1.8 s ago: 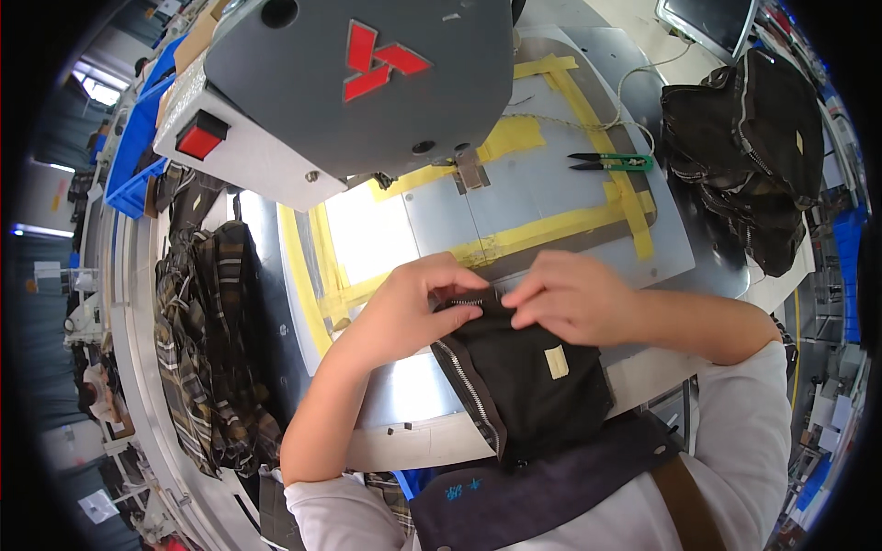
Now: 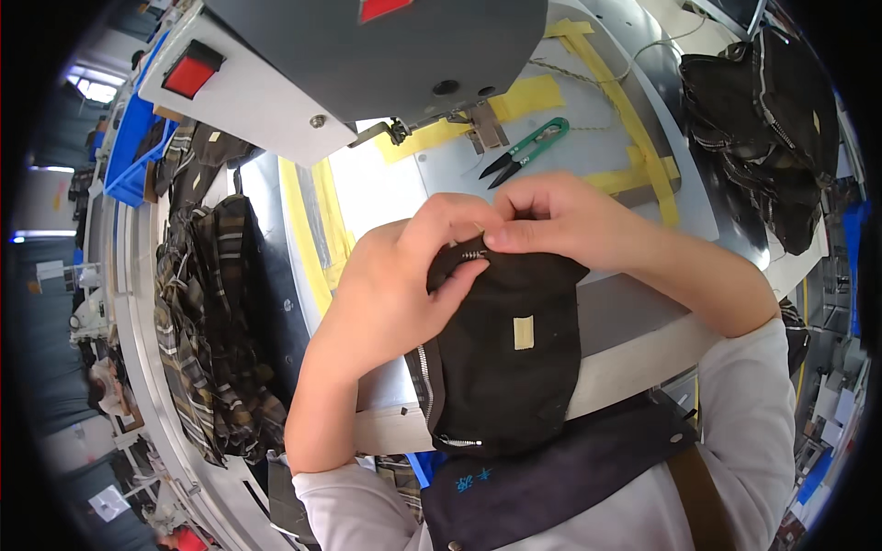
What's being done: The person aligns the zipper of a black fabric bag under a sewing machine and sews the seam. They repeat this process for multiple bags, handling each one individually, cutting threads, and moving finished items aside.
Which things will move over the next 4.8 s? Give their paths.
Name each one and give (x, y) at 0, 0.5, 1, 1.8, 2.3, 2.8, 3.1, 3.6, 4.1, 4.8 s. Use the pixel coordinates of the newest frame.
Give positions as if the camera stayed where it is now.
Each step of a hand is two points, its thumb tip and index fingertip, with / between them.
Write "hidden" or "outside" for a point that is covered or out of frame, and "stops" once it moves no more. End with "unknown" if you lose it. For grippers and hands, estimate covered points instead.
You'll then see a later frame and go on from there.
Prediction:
black zippered fabric bag: (502, 344) (511, 341) (515, 338) (515, 340) (520, 341) (516, 340) (515, 339) (515, 338) (512, 337) (526, 343)
left hand: (468, 267)/(471, 215) (474, 265)/(464, 246) (475, 266)/(465, 252) (473, 274)/(471, 254) (482, 273)/(478, 254) (478, 269)/(471, 253) (477, 266)/(469, 248) (483, 265)/(471, 243) (473, 273)/(462, 266) (468, 261)/(473, 242)
right hand: (488, 242)/(502, 251) (490, 234)/(502, 245) (491, 238)/(501, 252) (493, 240)/(502, 250) (491, 238)/(507, 251) (492, 222)/(506, 247) (493, 231)/(503, 244) (493, 230)/(499, 237) (516, 285)/(516, 283) (501, 278)/(510, 253)

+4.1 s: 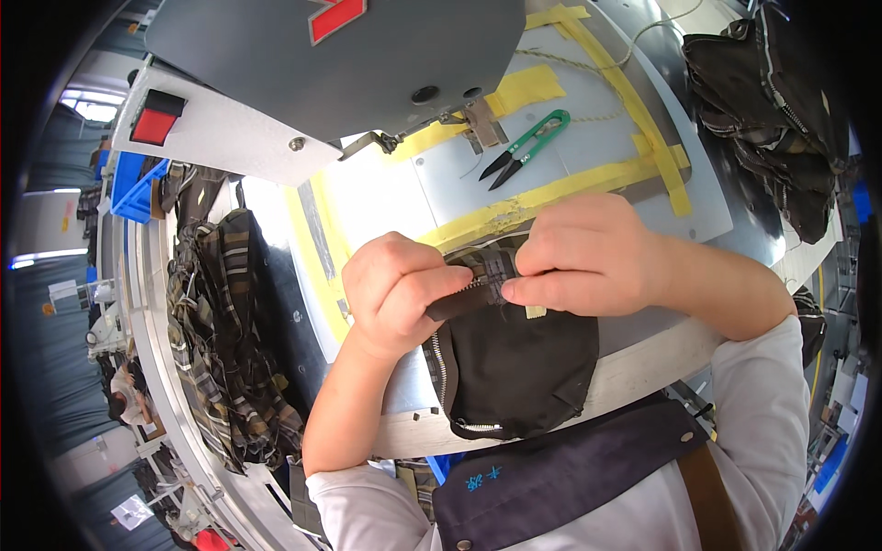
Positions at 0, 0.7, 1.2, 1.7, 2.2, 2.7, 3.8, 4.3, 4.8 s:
black zippered fabric bag: (513, 351) (523, 350) (590, 325) (795, 81) (745, 99) stops
black zippered fabric bag: hidden hidden hidden hidden hidden (219, 340) (471, 269) (547, 312) (535, 318)
green thread snips: (526, 147) (526, 147) (526, 147) (526, 147) (523, 151) (661, 117) hidden (678, 136) (678, 136)
left hand: (478, 278)/(464, 273) (473, 264)/(476, 247) (463, 265)/(434, 221) (499, 255)/(505, 233) (510, 270)/(515, 253) (192, 352)/(181, 353) (273, 353)/(301, 322) (524, 222)/(500, 198) (514, 206)/(483, 197)
right hand: (522, 290)/(521, 290) (506, 282)/(514, 258) (639, 299)/(627, 266) unknown

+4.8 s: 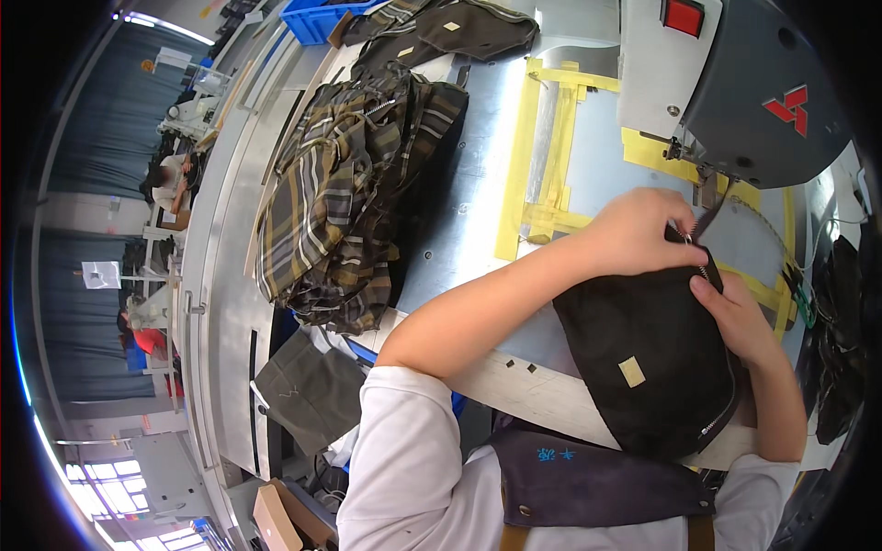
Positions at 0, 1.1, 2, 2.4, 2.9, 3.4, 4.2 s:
left hand: (699, 259)/(678, 236) (685, 250)/(689, 236) (672, 275)/(675, 252) (676, 260)/(686, 248) (680, 266)/(690, 260) (678, 267)/(685, 256) (673, 256)/(681, 237)
right hand: (697, 281)/(681, 272) (713, 249)/(714, 244) (691, 281)/(692, 273) (693, 266)/(691, 263) (702, 245)/(692, 255) (699, 252)/(697, 252) (698, 281)/(700, 256)

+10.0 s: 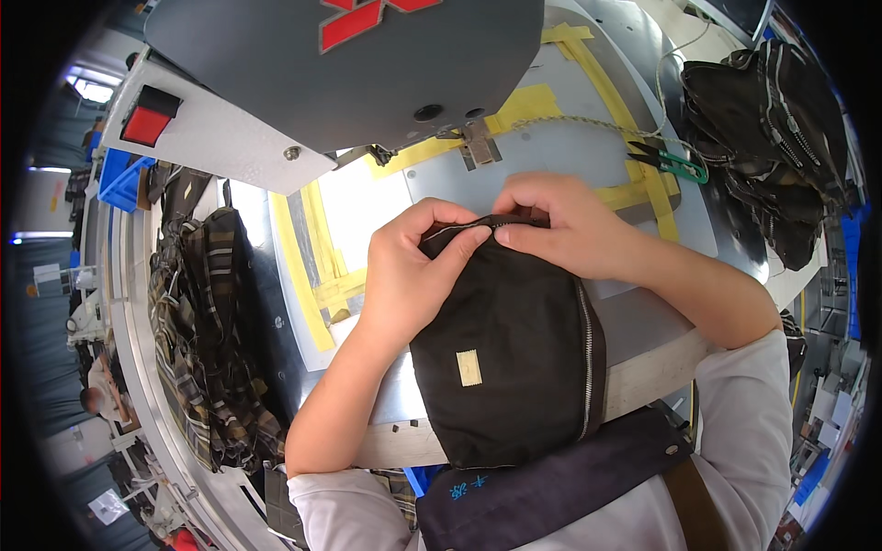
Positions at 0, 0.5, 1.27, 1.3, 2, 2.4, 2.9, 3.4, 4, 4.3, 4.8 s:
black zippered fabric bag: (506, 344) (505, 346) (510, 341) (510, 341) (511, 323) (526, 307) (525, 285) stops
left hand: (480, 231)/(467, 224) (478, 232)/(470, 223) (472, 223)/(462, 218) (471, 222)/(461, 217) (461, 194)/(451, 194) (465, 181)/(452, 177) (466, 155)/(446, 148) (462, 157)/(445, 145) (456, 155)/(444, 146) (447, 171)/(434, 152) (472, 210)/(466, 169)
right hand: (502, 240)/(502, 228) (496, 226)/(500, 216) (494, 222)/(497, 212) (495, 222)/(498, 211) (501, 191)/(508, 185) (504, 168)/(508, 153) (505, 145)/(501, 134) (508, 159)/(491, 160) (504, 171)/(478, 163) (502, 175)/(477, 164) (505, 152)/(501, 138)

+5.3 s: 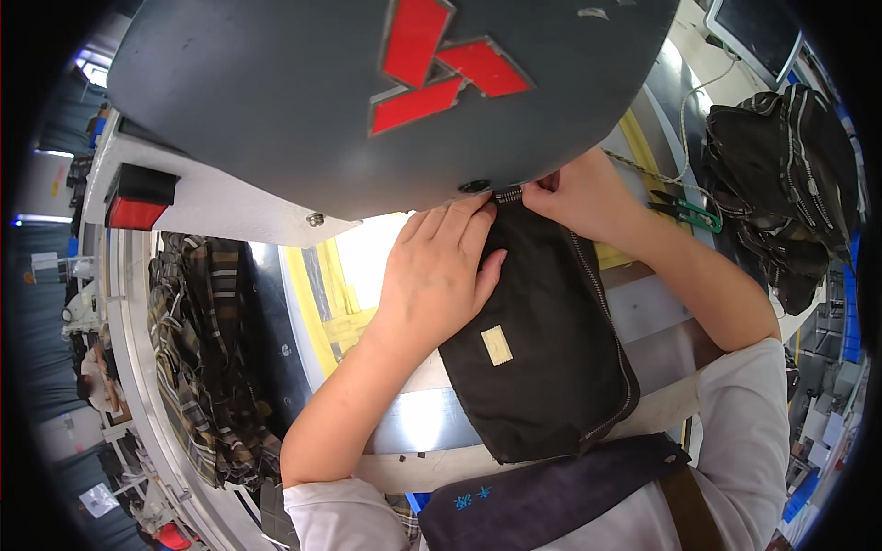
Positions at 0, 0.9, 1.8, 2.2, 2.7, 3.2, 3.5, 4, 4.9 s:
left hand: (490, 252)/(489, 211) (489, 254)/(489, 211) (486, 256)/(488, 215) (487, 254)/(491, 208) (486, 257)/(491, 210) (484, 259)/(484, 211) (481, 262)/(483, 212) (481, 259)/(480, 209) (476, 239)/(474, 196)
right hand: (528, 187)/(522, 175) (535, 186)/(528, 180) (531, 196)/(526, 196) (533, 204)/(511, 186) (539, 225)/(516, 197) (536, 225)/(516, 197) (537, 225)/(517, 199) (539, 224)/(517, 198) (531, 206)/(514, 182)

